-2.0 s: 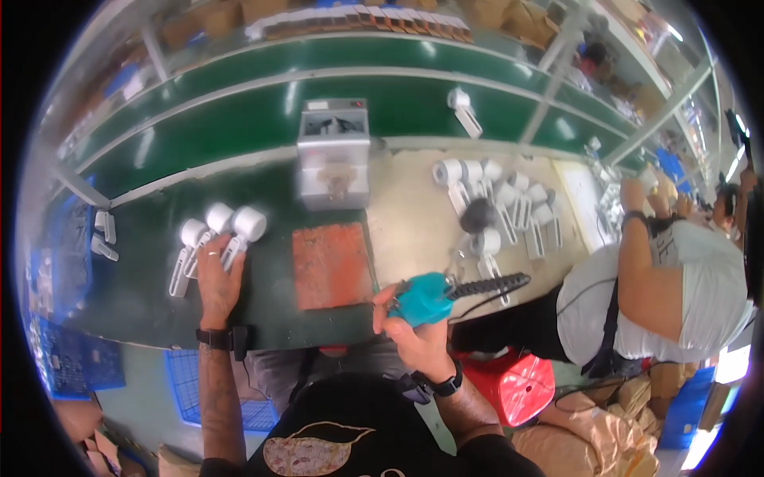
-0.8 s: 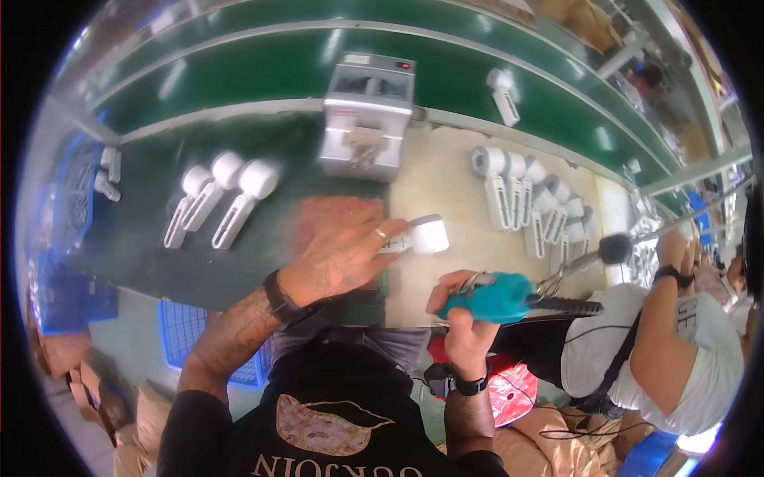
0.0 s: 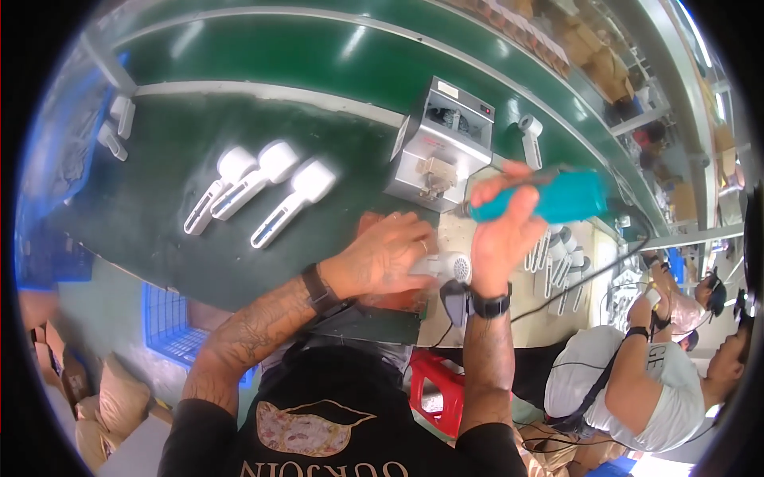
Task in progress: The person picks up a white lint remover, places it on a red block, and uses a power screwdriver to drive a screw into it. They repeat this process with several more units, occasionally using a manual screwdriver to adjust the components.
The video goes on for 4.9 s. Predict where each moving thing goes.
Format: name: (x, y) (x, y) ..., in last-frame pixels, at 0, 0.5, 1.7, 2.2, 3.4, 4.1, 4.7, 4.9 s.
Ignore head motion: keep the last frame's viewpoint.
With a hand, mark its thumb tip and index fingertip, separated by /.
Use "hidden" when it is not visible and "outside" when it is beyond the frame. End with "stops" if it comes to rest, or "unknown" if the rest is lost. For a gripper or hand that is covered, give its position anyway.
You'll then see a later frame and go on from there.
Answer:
teal power screwdriver: (549, 199) (497, 154) (506, 231) (499, 148) (518, 302) (502, 232) stops
white lint remover: (434, 266) (414, 258) (426, 263) (412, 260) (449, 263) (333, 227) stops
thin manual screwdriver: hidden hidden hidden hidden hidden (422, 299) (386, 313) (371, 305)
left hand: (427, 275)/(429, 251) (421, 275)/(428, 243) (422, 272)/(424, 244) (420, 271)/(427, 240) (417, 272)/(432, 243) (310, 244)/(313, 223) (328, 258)/(321, 227) (329, 260)/(321, 229)
right hand: (532, 189)/(503, 167) (471, 147)/(457, 146) (479, 225)/(463, 223) (470, 139)/(459, 137) (483, 303)/(479, 269) (416, 319)/(431, 292) (398, 331)/(397, 312) (377, 317)/(373, 298)

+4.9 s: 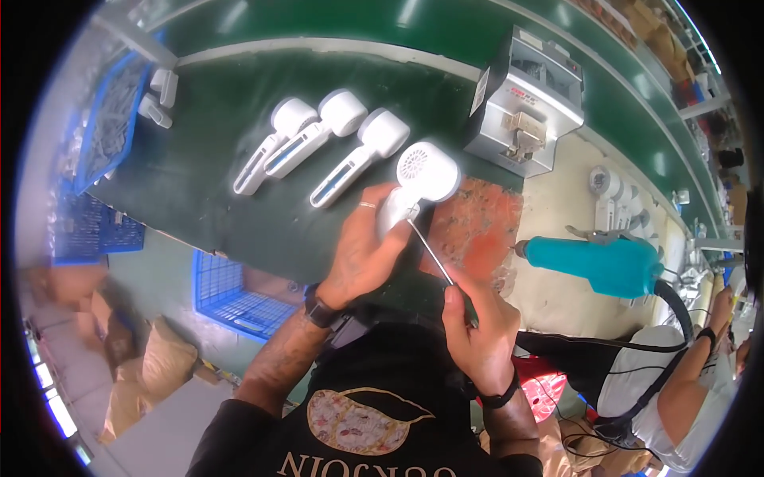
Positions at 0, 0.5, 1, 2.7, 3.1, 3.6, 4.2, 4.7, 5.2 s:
thin manual screwdriver: (449, 279) (448, 269) (446, 268) (458, 267) (446, 267) (445, 264) stops
right hand: (454, 293)/(453, 271) (463, 293)/(461, 271) (462, 292)/(459, 273) (474, 292)/(471, 271) (462, 292)/(458, 271) (461, 291)/(458, 268) (455, 289)/(455, 267) (463, 287)/(457, 266) (455, 289)/(454, 266)

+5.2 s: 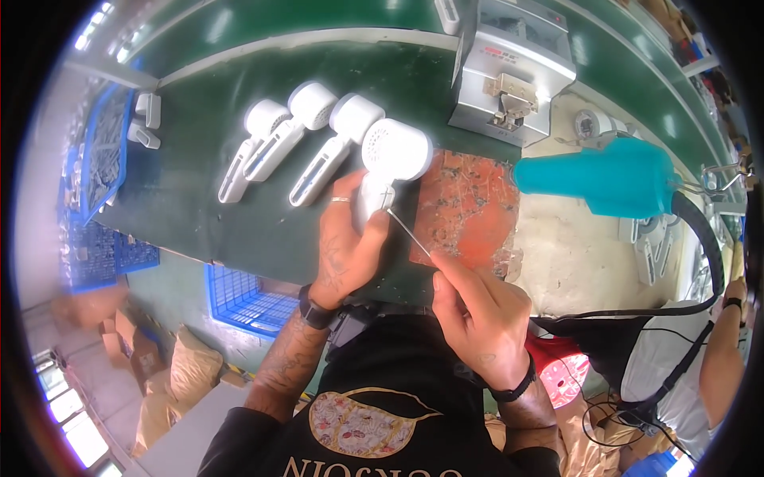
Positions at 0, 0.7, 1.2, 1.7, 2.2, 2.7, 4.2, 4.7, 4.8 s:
teal power screwdriver: (600, 176) (600, 176) (600, 176) (600, 176) (600, 176) (657, 270) (614, 219) (628, 326) (621, 327)
white lint remover: (386, 171) (392, 174) (381, 168) (373, 168) (406, 192) (514, 211) (514, 219) (359, 167) (351, 166)
thin manual screwdriver: (426, 253) (420, 253) (424, 259) (531, 285) hidden hidden hidden hidden hidden
left hand: (379, 213)/(367, 176) (386, 218)/(374, 177) (375, 214)/(362, 176) (384, 208)/(358, 175) (396, 223)/(386, 189) (481, 220)/(514, 181) (498, 231)/(512, 197) (372, 205)/(356, 172) (374, 198)/(348, 148)
right hand: (448, 280)/(441, 255) (436, 284)/(434, 258) (444, 291)/(442, 264) (527, 307)/(536, 275) (571, 222)/(602, 186) (659, 269)/(634, 213) (585, 212)/(564, 197) (634, 352)/(593, 285) (620, 349)/(582, 283)

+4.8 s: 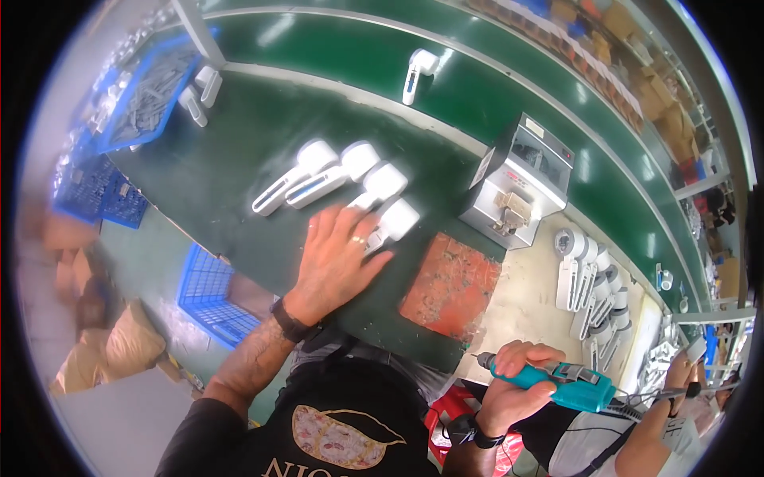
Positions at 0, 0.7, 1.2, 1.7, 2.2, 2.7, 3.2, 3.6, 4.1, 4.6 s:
teal power screwdriver: (556, 383) (576, 382) (581, 377) (575, 361) (574, 328) (571, 326) (570, 329) (602, 294) (596, 248) (578, 204)
white lint remover: (387, 230) (333, 185) stops
white lint remover: (417, 75) (417, 75) (429, 75) (485, 304) (483, 315) (482, 313) (481, 308) (491, 310) (491, 303) (479, 290)
white lint remover: (370, 194) hidden hidden (319, 164) stops
left hand: (384, 257)/(382, 213) (397, 79)/(380, 69) (416, 84)/(407, 77) (470, 309)/(482, 290) (474, 319)/(487, 298) (475, 317)/(469, 301) (476, 312)/(476, 295) (474, 315)/(485, 297) (476, 312)/(486, 287) (479, 306)/(490, 274)
right hand: (554, 395)/(531, 353) (568, 390)/(552, 353) (569, 377)/(555, 350) (564, 373)/(542, 314) (570, 337)/(545, 284) (559, 328)/(543, 278) (555, 330)/(541, 281) (604, 304)/(571, 251) (589, 237)/(563, 213) (554, 189)/(538, 187)

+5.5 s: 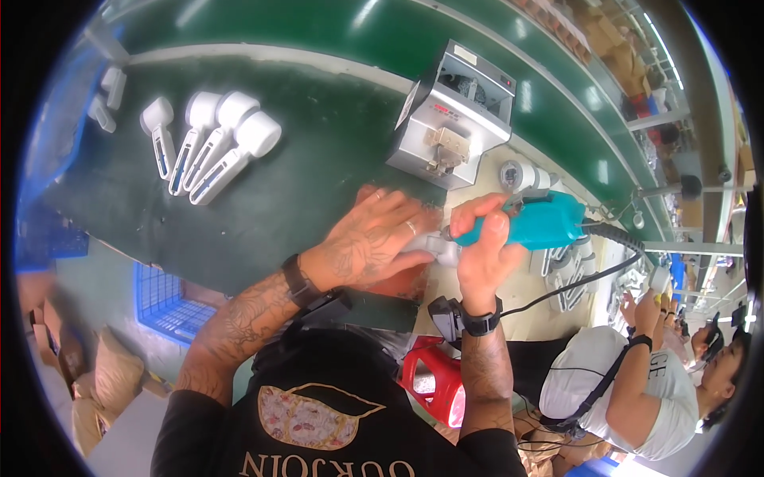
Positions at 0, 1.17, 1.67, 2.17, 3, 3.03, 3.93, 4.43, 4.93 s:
teal power screwdriver: (526, 223) (546, 225) (527, 251) (521, 251) (541, 342) (537, 342) (507, 310) (539, 287) (533, 281)
white lint remover: (430, 247) (434, 246) (427, 245) (419, 250) (273, 159) stops
white lint remover: (516, 181) (516, 181) (516, 181) (516, 181) (516, 181) (517, 191) (429, 249) (427, 259) (425, 265)
left hand: (423, 257)/(431, 222) (419, 248)/(431, 224) (417, 251)/(434, 220) (415, 261)/(431, 234) (512, 231)/(518, 204) (522, 231)/(529, 204) (422, 262)/(431, 236) (427, 271)/(432, 244) (422, 270)/(414, 256)
right hand: (498, 215)/(478, 205) (518, 201)/(492, 192) (500, 243)/(480, 223) (498, 248)/(476, 241) (528, 360)/(511, 309) (522, 361)/(507, 310) (487, 324)/(467, 273) (532, 298)/(499, 239) (521, 286)/(492, 230)

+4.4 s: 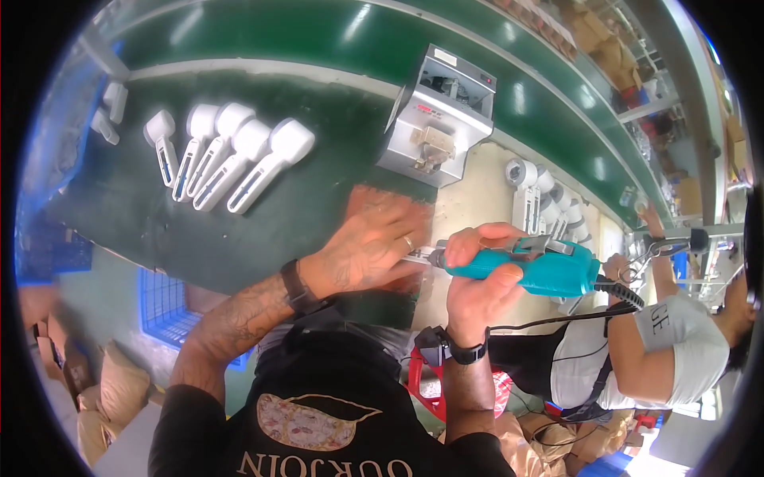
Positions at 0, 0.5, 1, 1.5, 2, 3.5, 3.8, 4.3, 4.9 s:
teal power screwdriver: (528, 268) (521, 262) (525, 259) (525, 261) (522, 130) (507, 191) (527, 152) (505, 142) (521, 231)
white lint remover: (423, 256) (422, 262) (421, 263) (420, 258) (418, 237) (427, 237) stops
left hand: (422, 266)/(425, 239) (418, 265)/(408, 250) (417, 269)/(404, 250) (421, 266)/(427, 241) (418, 252)/(424, 221) (419, 248)/(422, 218) (418, 250)/(423, 220) (411, 245)/(421, 217) (412, 242)/(425, 216)
right hand: (519, 277)/(487, 227) (508, 265)/(480, 219) (503, 266)/(478, 214) (504, 267)/(478, 216) (499, 114)/(475, 109) (483, 186)/(464, 185) (497, 135)/(481, 128) (479, 131)/(461, 131) (499, 225)/(477, 204)

